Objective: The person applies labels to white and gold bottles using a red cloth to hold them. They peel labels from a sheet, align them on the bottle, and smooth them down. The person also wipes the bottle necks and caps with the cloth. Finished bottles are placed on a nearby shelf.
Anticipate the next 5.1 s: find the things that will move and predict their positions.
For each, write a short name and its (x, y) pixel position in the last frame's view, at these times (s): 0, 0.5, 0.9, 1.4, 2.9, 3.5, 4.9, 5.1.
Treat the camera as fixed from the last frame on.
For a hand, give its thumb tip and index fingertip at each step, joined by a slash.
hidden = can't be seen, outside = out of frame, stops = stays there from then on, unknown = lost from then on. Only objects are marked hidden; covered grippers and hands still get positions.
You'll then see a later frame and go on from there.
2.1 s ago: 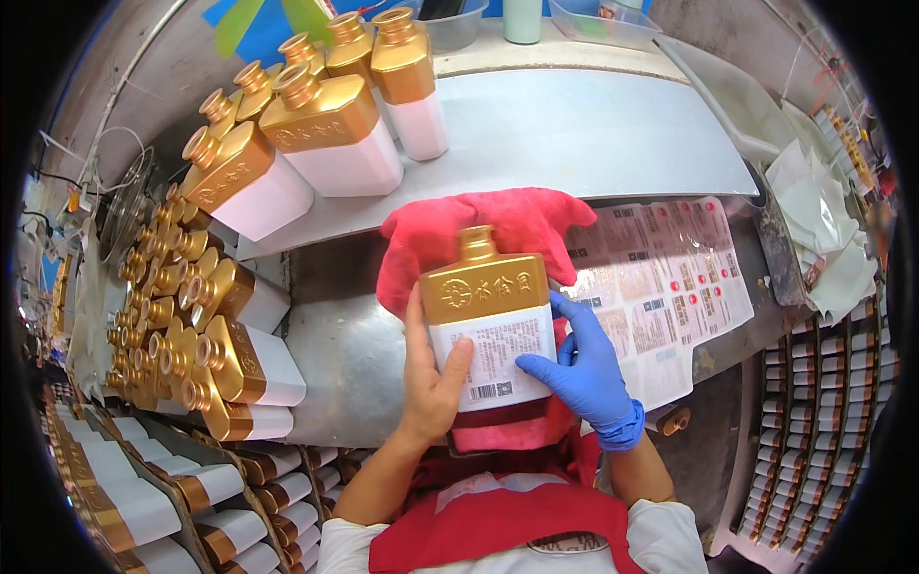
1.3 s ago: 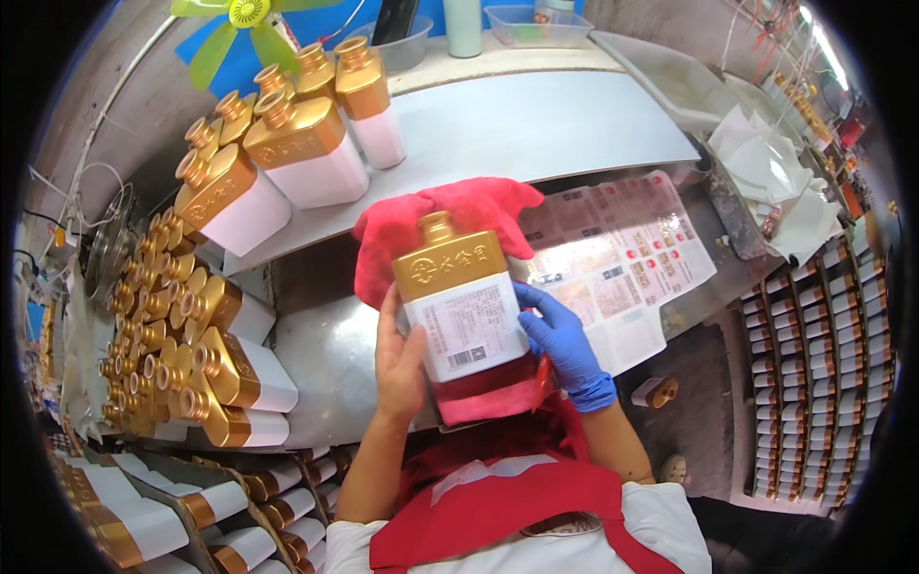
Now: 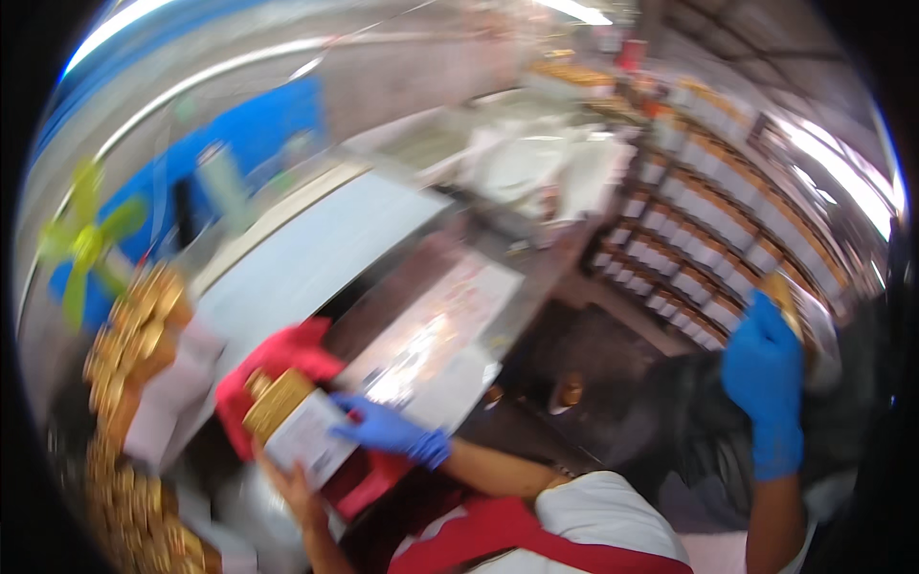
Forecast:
left hand: (302, 458)/(262, 434) (326, 467)/(274, 441) (307, 452)/(273, 432) (306, 452)/(273, 431) (312, 456)/(275, 432) (313, 454)/(275, 432) (323, 455)/(272, 431) (310, 455)/(275, 432)

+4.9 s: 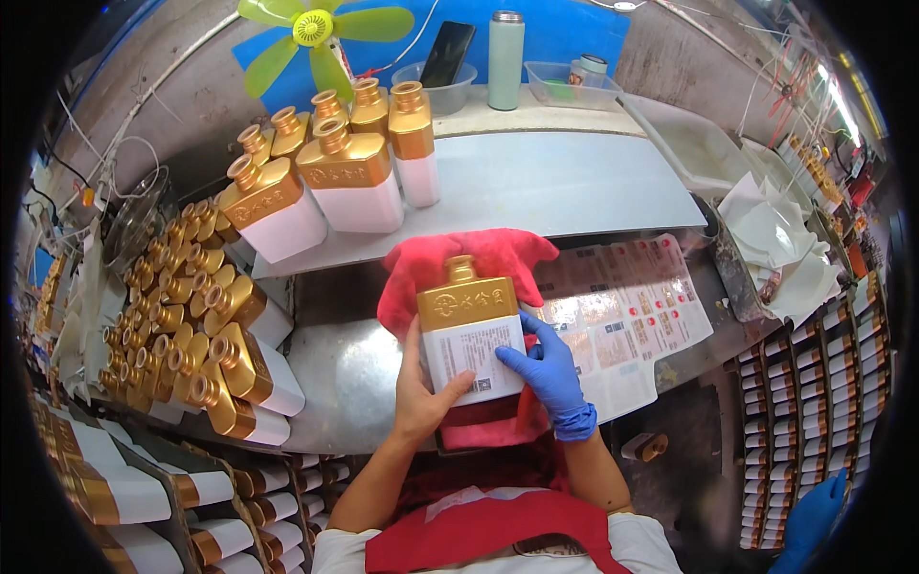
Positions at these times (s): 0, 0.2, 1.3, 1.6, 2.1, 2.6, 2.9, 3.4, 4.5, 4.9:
red plastic squeegee: (526, 406) (526, 405) (550, 407) (569, 389) (502, 359) (516, 347) (530, 347) (453, 438) (522, 421) (550, 324)
left hand: (468, 372)/(425, 315) (453, 364)/(425, 316) (437, 370)/(419, 324) (445, 373)/(421, 324) (452, 374)/(426, 324) (455, 374)/(429, 324) (440, 368)/(428, 326) (388, 350)/(426, 327) (445, 430)/(452, 409) (455, 416)/(421, 379)
right hand: (500, 353)/(516, 316) (501, 353)/(518, 316) (537, 347)/(533, 325) (566, 336)/(550, 323) (518, 359)/(518, 321) (514, 352)/(531, 329) (518, 359)/(528, 337) (468, 440)/(456, 429) (540, 431)/(532, 420) (544, 328)/(555, 307)

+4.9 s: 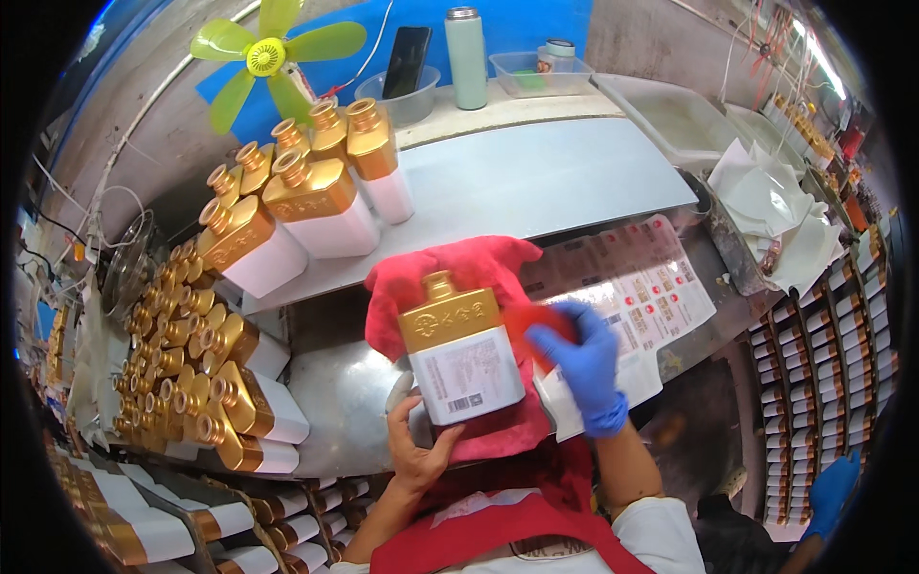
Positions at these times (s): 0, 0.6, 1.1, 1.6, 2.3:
white and gold bottle: (459, 353) (445, 338) (444, 355) (466, 353) (487, 360)
red plastic squeegee: (537, 330) (553, 363) (465, 390) (458, 335) (564, 415)
left hand: (457, 430)/(418, 398) (442, 395)/(398, 370) (433, 433)/(430, 417) (479, 407)/(412, 356) (499, 423)/(447, 352)
right hand: (531, 335)/(541, 312) (548, 372)/(556, 356) (474, 385)/(471, 358) (476, 355)/(465, 344) (540, 375)/(533, 354)

